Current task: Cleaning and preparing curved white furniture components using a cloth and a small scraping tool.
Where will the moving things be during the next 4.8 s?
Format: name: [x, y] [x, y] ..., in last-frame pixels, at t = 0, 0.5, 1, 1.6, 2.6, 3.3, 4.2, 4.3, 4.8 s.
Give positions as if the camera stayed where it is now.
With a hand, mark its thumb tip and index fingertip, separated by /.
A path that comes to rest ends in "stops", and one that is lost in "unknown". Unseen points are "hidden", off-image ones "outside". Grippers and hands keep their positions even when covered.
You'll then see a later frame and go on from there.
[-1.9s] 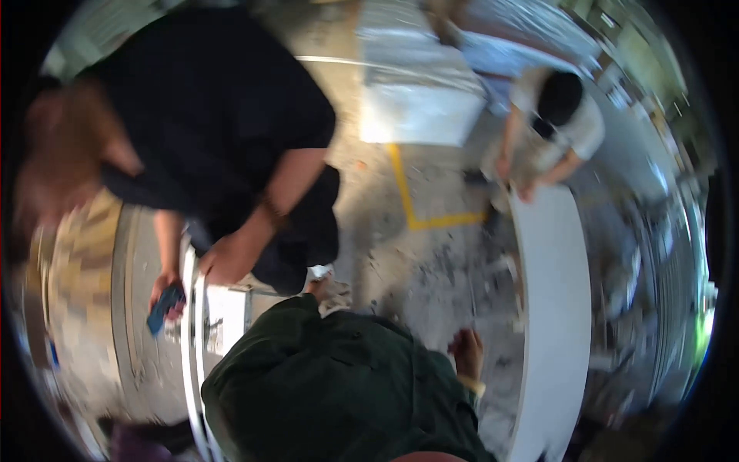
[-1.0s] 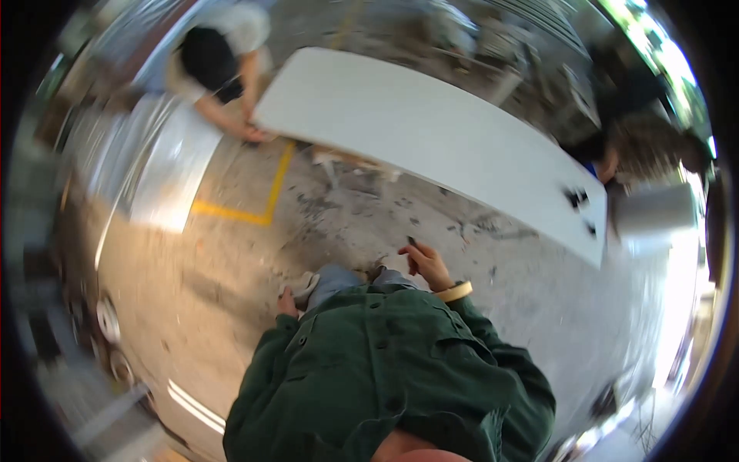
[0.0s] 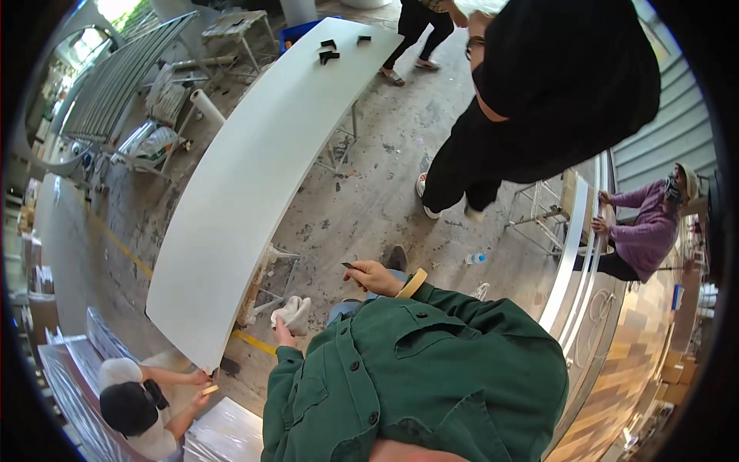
beige wiping cloth: [293, 313] [317, 292] [332, 238] [326, 190] [389, 83] [398, 48] [354, 35] [356, 34] [356, 24]
small metal scraper blade: [350, 266] [416, 213] [457, 187] [441, 127] [469, 23] outside [334, 2] [334, 16] hidden
left hand: [275, 315]/[279, 314] [304, 284]/[308, 289] [318, 236]/[317, 240] [306, 187]/[303, 189] [379, 72]/[374, 80] [389, 45]/[386, 50] [344, 37]/[345, 44] [344, 40]/[348, 45] [348, 32]/[353, 34]
right hand: [350, 271]/[347, 279] [416, 218]/[412, 223] [454, 188]/[448, 195] [436, 128]/[430, 132] [468, 23]/[464, 26] outside [335, 2]/[336, 4] [334, 15]/[336, 16] [339, 19]/[337, 26]

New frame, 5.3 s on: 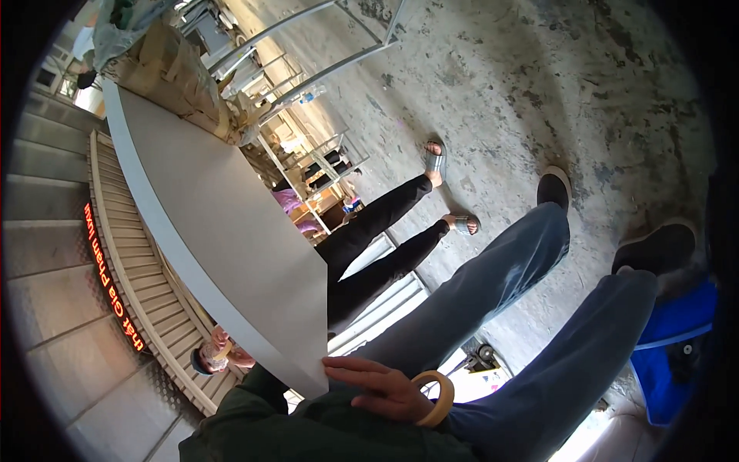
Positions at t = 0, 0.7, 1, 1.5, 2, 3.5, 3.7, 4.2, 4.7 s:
beige wiping cloth: hidden hidden hidden [315, 331] [342, 304] [380, 299] [407, 305] [215, 95] outside
left hand: [293, 322]/[300, 321] [269, 256]/[278, 259] [271, 267]/[281, 272] [289, 279]/[292, 284] [322, 281]/[327, 268] [344, 281]/[372, 266] [348, 260]/[393, 243] [197, 104]/[236, 87] outside
right hand: [354, 404]/[331, 371] [354, 401]/[330, 377] [355, 394]/[333, 372] [393, 374]/[387, 351] outside outside unknown

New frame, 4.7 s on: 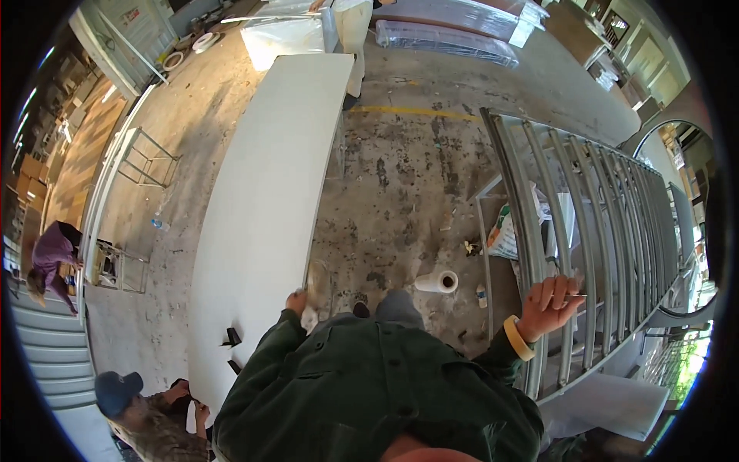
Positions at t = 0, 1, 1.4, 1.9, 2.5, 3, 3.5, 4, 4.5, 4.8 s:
beige wiping cloth: [309, 313] [325, 215] [330, 146] [371, 142] hidden hidden [362, 93] hidden hidden hidden
small metal scraper blade: [574, 296] [465, 38] [456, 30] [419, 1] [393, 6] outside outside outside outside outside
left hand: [304, 293]/[303, 295] [323, 211]/[318, 213] [320, 138]/[318, 147] [360, 145]/[359, 147] [351, 135]/[344, 136] [331, 102]/[323, 102] [365, 92]/[359, 95] [351, 82]/[347, 84] [338, 71]/[335, 71] [339, 63]/[336, 63]
right hand: [584, 295]/[573, 293] [460, 38]/[454, 41] [451, 29]/[447, 33] [414, 3]/[413, 6] [387, 7]/[386, 9] outside/[395, 0] outside outside outside outside

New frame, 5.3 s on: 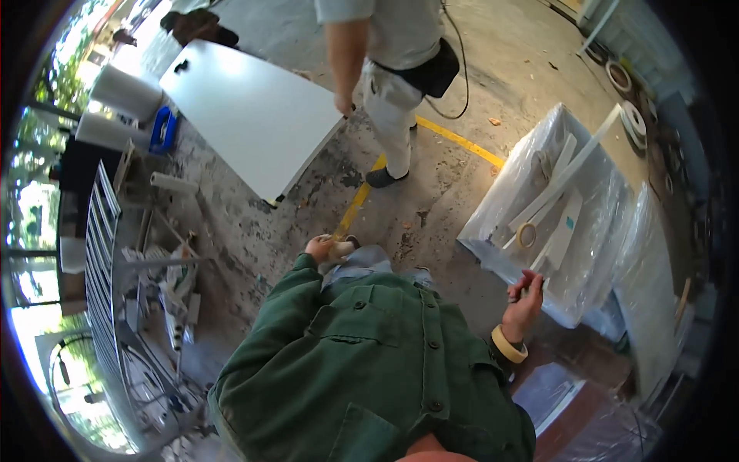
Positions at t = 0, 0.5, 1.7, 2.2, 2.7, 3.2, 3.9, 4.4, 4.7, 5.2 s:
beige wiping cloth: [338, 248] [315, 277] [328, 199] [348, 169] [355, 140] [349, 77] [352, 53] [319, 26] [336, 31] [335, 18]
small metal scraper blade: [525, 289] [447, 237] [442, 99] [486, 58] [462, 25] outside outside outside outside outside
left hand: [331, 244]/[331, 242] [307, 270]/[305, 275] [324, 193]/[319, 195] [345, 165]/[337, 167] [352, 133]/[346, 138] [345, 72]/[341, 78] [349, 49]/[344, 57] [317, 23]/[312, 30] [331, 28]/[327, 37] [338, 18]/[336, 19]
right hand: [544, 273]/[526, 269] [463, 207]/[444, 214] [444, 77]/[431, 88] [491, 40]/[480, 47] [463, 12]/[454, 18] outside outside outside outside outside

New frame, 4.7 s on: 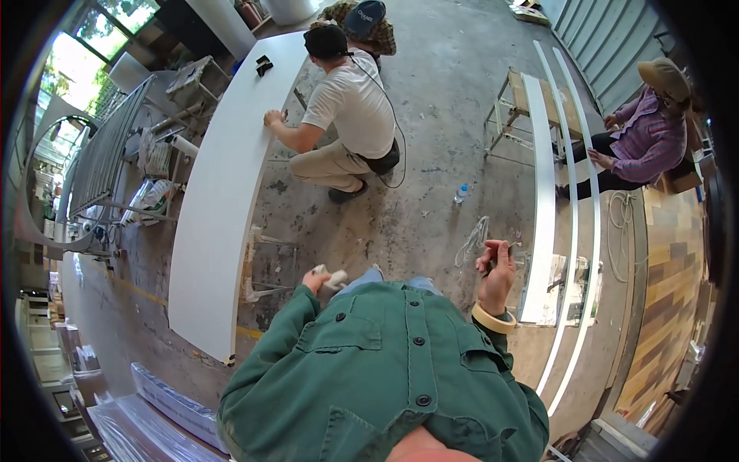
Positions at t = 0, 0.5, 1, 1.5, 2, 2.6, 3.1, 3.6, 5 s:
beige wiping cloth: [333, 278] [360, 260] [389, 241] [361, 282] [352, 303] [360, 286] [358, 288] [328, 260] [306, 202]
small metal scraper blade: [487, 267] [514, 282] [537, 295] [520, 282] [500, 267] [509, 270] [502, 261] [440, 207] hidden
left hand: [330, 273]/[324, 268] [379, 251]/[382, 244] [401, 230]/[399, 232] [360, 276]/[355, 273] [349, 298]/[343, 297] [356, 283]/[350, 280] [355, 284]/[348, 282] [327, 256]/[324, 259] [304, 193]/[301, 198]
right hand: [507, 244]/[489, 245] [501, 236]/[486, 238] [539, 287]/[522, 283] [533, 277]/[520, 277] [510, 243]/[493, 250] [520, 247]/[505, 252] [511, 238]/[496, 243] [446, 185]/[433, 194] [336, 146]/[339, 153]

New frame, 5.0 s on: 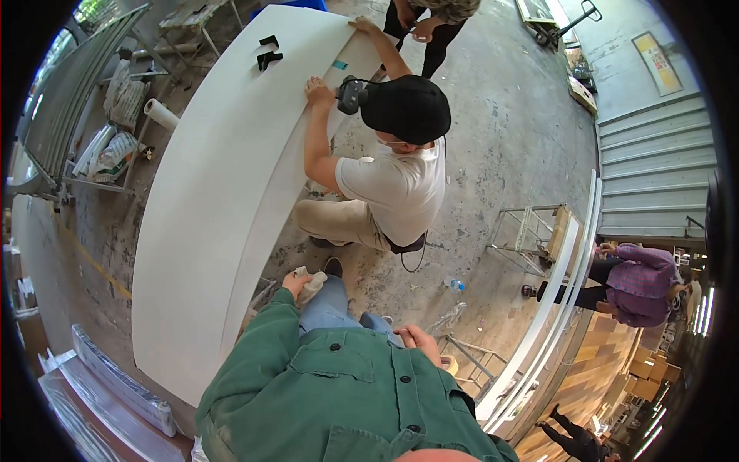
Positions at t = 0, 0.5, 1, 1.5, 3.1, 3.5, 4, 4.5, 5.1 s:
beige wiping cloth: [309, 284] [337, 301] [364, 317] [352, 311] [548, 292] [480, 396] [493, 371] [481, 390] [528, 346]
left hand: [310, 277]/[302, 271] [339, 296]/[327, 286] [366, 316]/[357, 305] [355, 307]/[350, 299] [542, 302]/[548, 286] [473, 399]/[480, 407] [480, 377]/[490, 380] [476, 393]/[477, 399] [526, 347]/[529, 349]
right hand: [402, 332]/[399, 334] [443, 368]/[438, 366] [457, 389]/[454, 387] [451, 386]/[448, 382] [490, 407]/[486, 407] [472, 411]/[469, 409] [469, 433]/[468, 430] [479, 422]/[476, 419] [503, 403]/[500, 400]

